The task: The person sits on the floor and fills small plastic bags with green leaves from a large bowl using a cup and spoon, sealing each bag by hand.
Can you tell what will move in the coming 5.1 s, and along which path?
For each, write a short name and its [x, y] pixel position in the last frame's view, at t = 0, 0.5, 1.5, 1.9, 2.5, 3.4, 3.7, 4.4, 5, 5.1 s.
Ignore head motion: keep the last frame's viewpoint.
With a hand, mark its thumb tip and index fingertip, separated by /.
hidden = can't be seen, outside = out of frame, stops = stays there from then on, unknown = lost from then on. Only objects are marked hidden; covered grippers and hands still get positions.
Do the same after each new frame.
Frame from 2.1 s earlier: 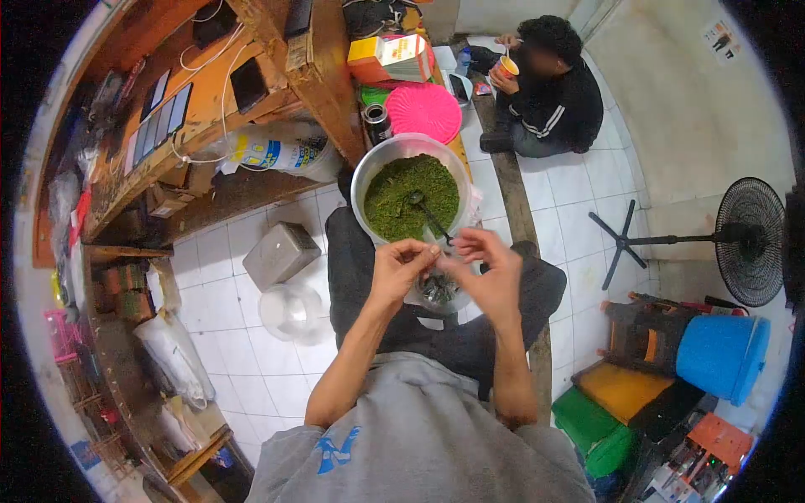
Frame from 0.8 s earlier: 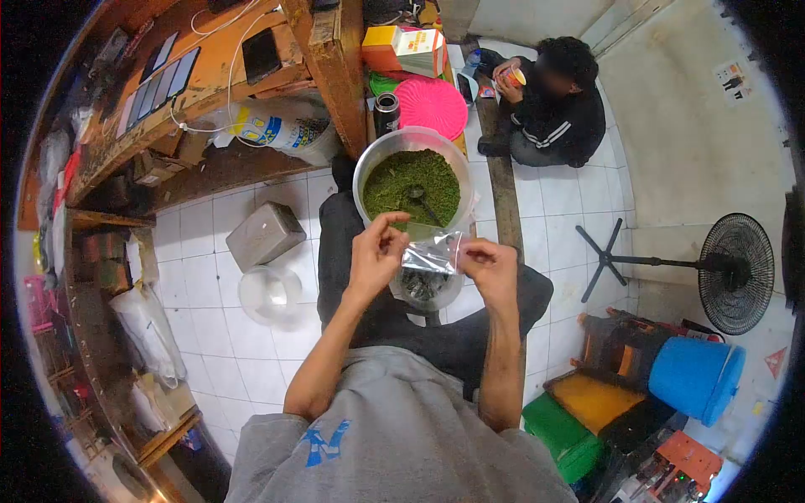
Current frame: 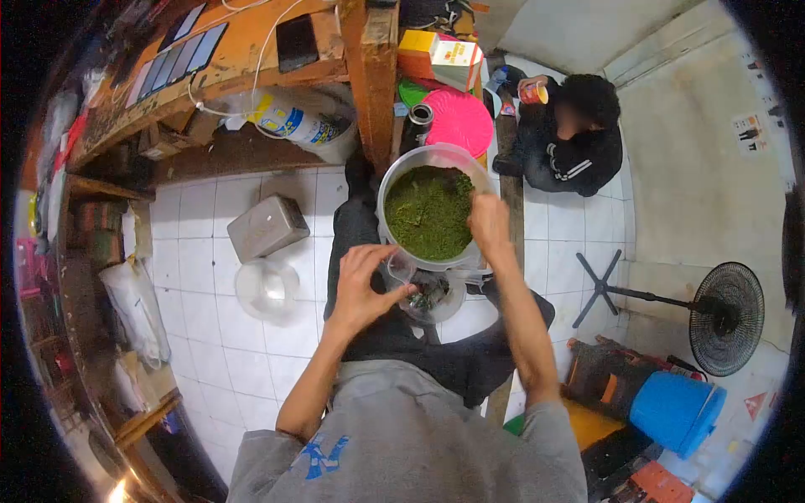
black long-handled spoon: [463, 219] [444, 238] [472, 210] hidden hidden [453, 227] stops
small clear zip bag: [399, 268] [386, 265] [442, 203] [432, 203] [457, 234] [457, 297] hidden hidden hidden hidden
small clear zip bag: hidden hidden hidden hidden hidden hidden hidden [484, 249] [496, 277] [485, 268]
left hand: [409, 289]/[397, 248] [396, 284]/[381, 244] [452, 217]/[439, 186] [444, 215]/[427, 184] [452, 223]/[453, 218] [449, 274]/[447, 262] [422, 274]/[417, 258] [439, 282]/[438, 271] [483, 278]/[481, 282] [473, 270]/[471, 274]
right hand: [469, 210]/[472, 207] [465, 247]/[468, 247] [490, 244]/[488, 228] [471, 223]/[474, 210] [474, 241]/[479, 232] [467, 302]/[474, 294] [472, 254]/[480, 252] [499, 240]/[495, 242] [511, 271]/[504, 267] [521, 271]/[532, 260]

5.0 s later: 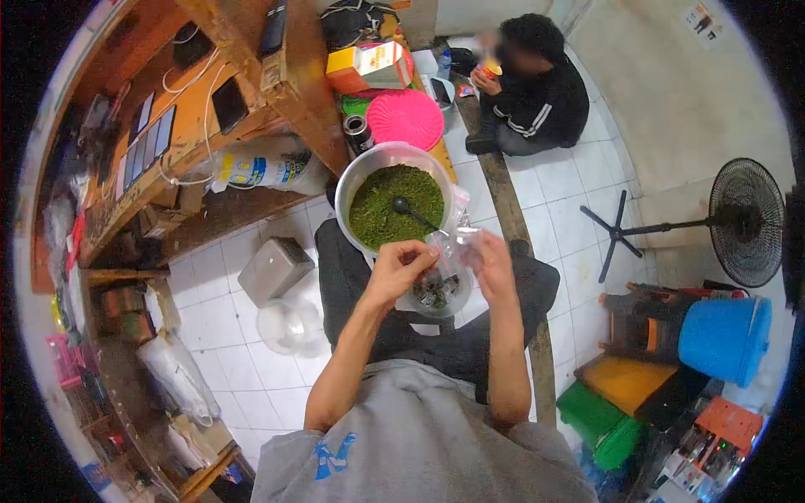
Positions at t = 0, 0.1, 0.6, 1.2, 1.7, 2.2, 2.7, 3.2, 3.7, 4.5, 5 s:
black long-handled spoon: [419, 218] [419, 218] [419, 218] [419, 218] [419, 218] [411, 212] [393, 232] [401, 234] [421, 198] hidden hidden
small clear zip bag: [452, 249] [435, 243] [417, 261] [419, 244] [409, 259] [387, 273] [351, 277] [328, 247] [379, 198] [393, 193] [390, 210]
left hand: [435, 254]/[437, 258] [423, 248]/[425, 254] [415, 253]/[414, 256] [408, 257]/[396, 243] [396, 258]/[375, 219] [399, 290]/[381, 252] [365, 292]/[341, 259] [347, 258]/[321, 228] [392, 210]/[366, 177] [391, 214]/[341, 177] [382, 205]/[384, 203]
right hand: [467, 239]/[459, 237] [475, 236]/[485, 222] [423, 255]/[421, 240] [437, 245]/[436, 234] [429, 266]/[429, 245] [413, 234]/[415, 223] [407, 236]/[394, 227] [409, 234]/[403, 228] [428, 218]/[423, 204] [397, 204]/[393, 195] [405, 218]/[402, 211]

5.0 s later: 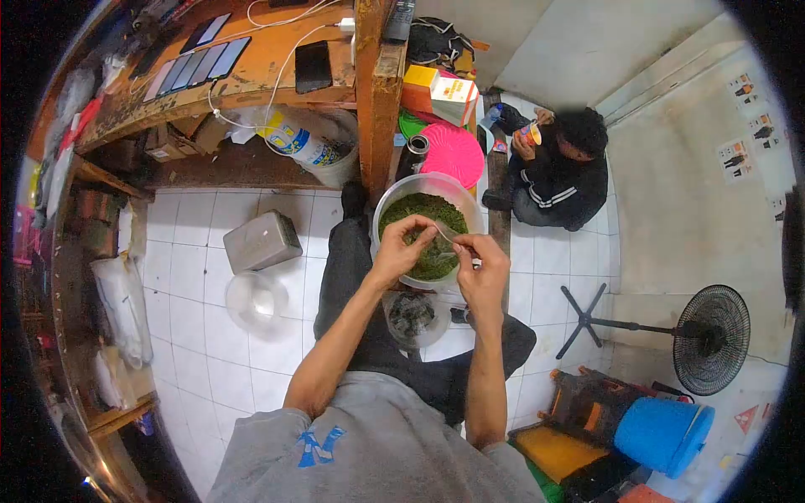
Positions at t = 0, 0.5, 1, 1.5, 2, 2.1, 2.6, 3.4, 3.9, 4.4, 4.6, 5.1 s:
small clear zip bag: [443, 240] [453, 241] [459, 248] [457, 255] [446, 289] [442, 299] hidden hidden hidden hidden hidden hidden
small clear zip bag: hidden hidden hidden hidden hidden hidden [466, 275] [462, 308] [458, 309] [448, 309] [453, 308] [443, 307]
left hand: [435, 232]/[436, 231] [435, 243]/[437, 241] [436, 240]/[434, 213] [454, 245]/[455, 246] [444, 279]/[443, 279] [439, 289]/[439, 286] [403, 297]/[402, 285] [462, 317]/[461, 309] [454, 309]/[452, 310] [441, 304]/[438, 307] [438, 302]/[431, 300] [429, 294]/[431, 264]
right hand: [456, 252]/[457, 246] [474, 251]/[474, 246] [472, 257]/[474, 252] [475, 261]/[484, 247] [457, 286]/[467, 275] [452, 299]/[461, 288] [469, 270]/[476, 277] [474, 313]/[476, 311] [460, 316]/[461, 317] [452, 311]/[452, 308] [461, 302]/[466, 298] [454, 317]/[455, 304]

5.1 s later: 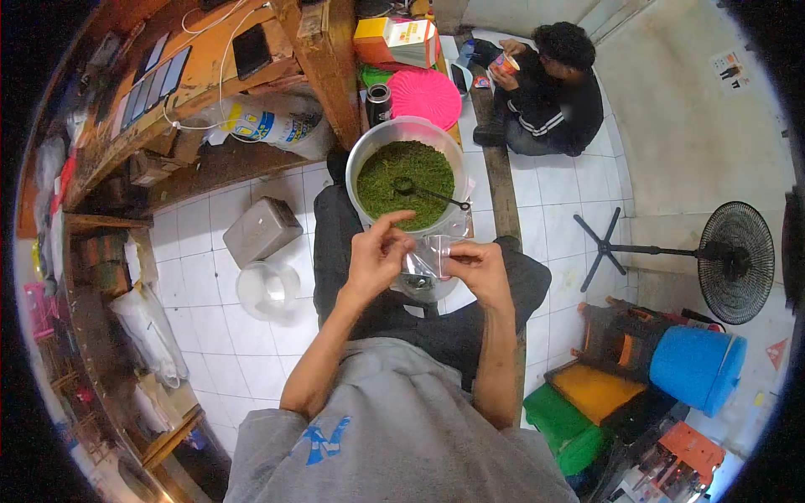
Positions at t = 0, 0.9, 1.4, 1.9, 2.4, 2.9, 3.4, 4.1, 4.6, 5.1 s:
black long-handled spoon: [429, 194] [423, 178] [414, 204] [429, 192] [455, 181] hidden hidden [438, 187] stops
small clear zip bag: [428, 255] [366, 240] [348, 228] [359, 194] [401, 175] [414, 166] [418, 177] [422, 218] hidden hidden
left hand: [410, 244]/[406, 211] [380, 258]/[361, 220] [358, 245]/[336, 209] [371, 207]/[352, 175] [415, 186]/[395, 157] [405, 186]/[375, 144] [406, 167]/[412, 163] [419, 208]/[417, 209] [417, 256]/[414, 240] [613, 321]/[631, 302]
right hand: [441, 265]/[441, 250] [440, 182]/[438, 183] [429, 211]/[432, 209] [439, 200]/[438, 195] [461, 200]/[460, 187] [427, 172]/[426, 165] [440, 178]/[440, 172] [430, 208]/[437, 197] [451, 239]/[458, 233] [452, 199]/[455, 194]

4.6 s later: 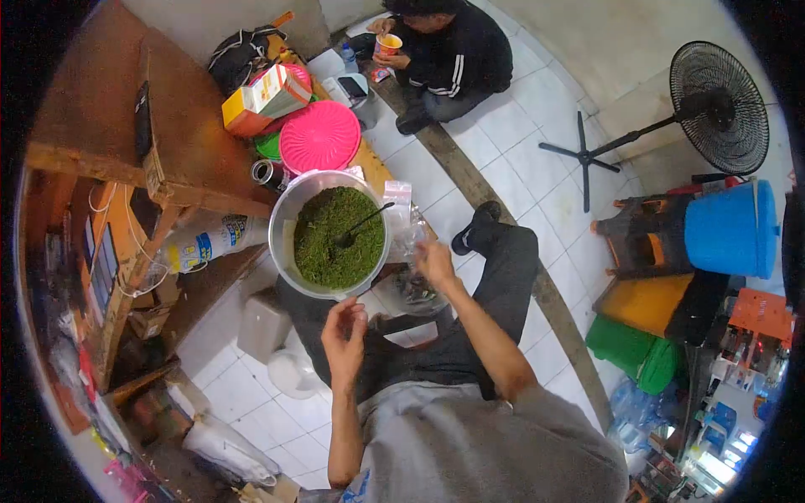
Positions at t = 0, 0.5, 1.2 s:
left hand: [365, 312]/[356, 297] [557, 349]/[582, 309] [551, 358]/[574, 323]
right hand: [411, 256]/[416, 247] [396, 215]/[396, 208] [400, 211]/[401, 200]

